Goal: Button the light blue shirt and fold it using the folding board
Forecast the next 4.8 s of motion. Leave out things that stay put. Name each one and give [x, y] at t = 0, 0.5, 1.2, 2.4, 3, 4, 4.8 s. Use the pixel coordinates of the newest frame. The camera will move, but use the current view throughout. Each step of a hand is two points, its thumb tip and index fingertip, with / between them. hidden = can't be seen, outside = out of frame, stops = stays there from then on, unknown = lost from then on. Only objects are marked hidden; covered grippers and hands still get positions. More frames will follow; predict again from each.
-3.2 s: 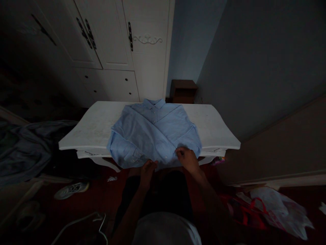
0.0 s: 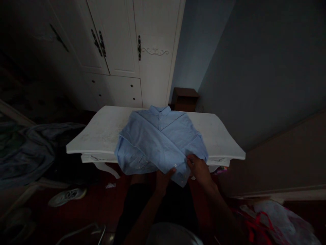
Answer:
left hand: [175, 169]/[171, 165] [160, 170]/[158, 170] [147, 127]/[145, 119] [145, 113]/[145, 114] [146, 108]/[146, 109] [156, 114]/[156, 109] [157, 113]/[155, 109]
right hand: [188, 159]/[185, 160] [191, 156]/[190, 157] [167, 130]/[169, 123] [170, 113]/[170, 115] [173, 110]/[171, 112] [168, 115]/[171, 109] [170, 115]/[173, 112]

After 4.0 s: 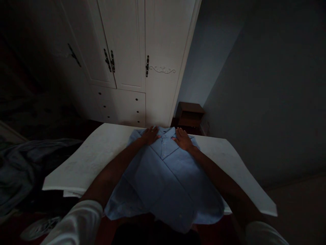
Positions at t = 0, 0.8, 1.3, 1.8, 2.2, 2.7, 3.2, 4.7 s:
light blue shirt: [165, 174] [165, 174] [165, 174] [165, 174] [165, 174] [165, 174] [162, 173] [164, 195]
left hand: [160, 136]/[159, 130] [161, 134]/[159, 129] [160, 140]/[159, 133] [134, 161]/[137, 152] [135, 162]/[136, 153] [98, 218]/[105, 209] [113, 216]/[111, 202] outside/[134, 244]
right hand: [173, 138]/[176, 130] [176, 138]/[178, 133] [171, 145]/[174, 135] [173, 170]/[175, 156] [174, 170]/[176, 156] [210, 229]/[203, 218] [210, 226]/[211, 211] outside

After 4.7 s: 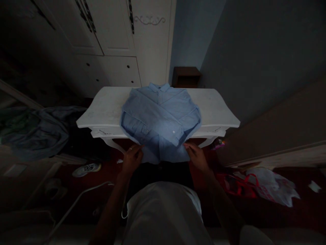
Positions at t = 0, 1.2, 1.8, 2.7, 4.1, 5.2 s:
light blue shirt: [160, 124] [160, 131] [159, 125] [158, 119] [160, 108] [159, 110]
left hand: [140, 151]/[145, 147] [126, 143]/[129, 139] [125, 148]/[137, 135] [125, 140]/[135, 132] unknown
right hand: [186, 147]/[182, 146] [194, 136]/[188, 132] unknown

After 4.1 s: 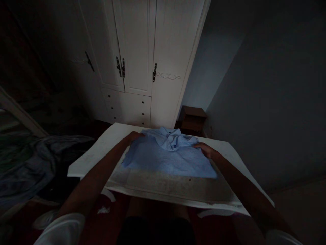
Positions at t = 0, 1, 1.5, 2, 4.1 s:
right hand: [192, 147]/[193, 147] [194, 139]/[194, 135] [192, 135]/[194, 136] [183, 134]/[185, 133] [212, 166]/[212, 165]

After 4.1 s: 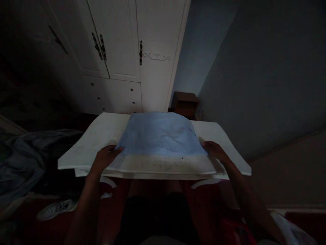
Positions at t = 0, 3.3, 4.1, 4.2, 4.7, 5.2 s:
left hand: [123, 149]/[118, 150] [142, 111]/[139, 108] [143, 113]/[143, 112] [138, 116]/[136, 116] [118, 150]/[113, 147] [115, 150]/[115, 147]
right hand: [202, 145]/[202, 145] [190, 116]/[190, 114] [181, 123]/[181, 119] [185, 124]/[186, 120] [207, 155]/[209, 151] [206, 156]/[208, 153]

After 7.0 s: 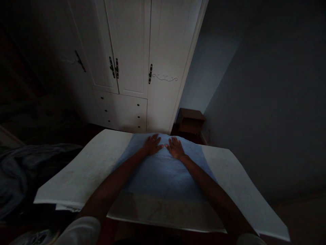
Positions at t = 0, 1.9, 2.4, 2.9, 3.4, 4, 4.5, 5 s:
light blue shirt: [163, 166] [165, 166] [166, 170] [166, 181] [166, 195] [160, 190] [162, 194] [161, 191]
left hand: [162, 146]/[161, 138] [107, 186]/[106, 184] [114, 181]/[111, 182] [105, 198]/[102, 189] [91, 227]/[91, 216] [100, 216]/[103, 212] [102, 217]/[103, 214] [100, 217]/[103, 217]

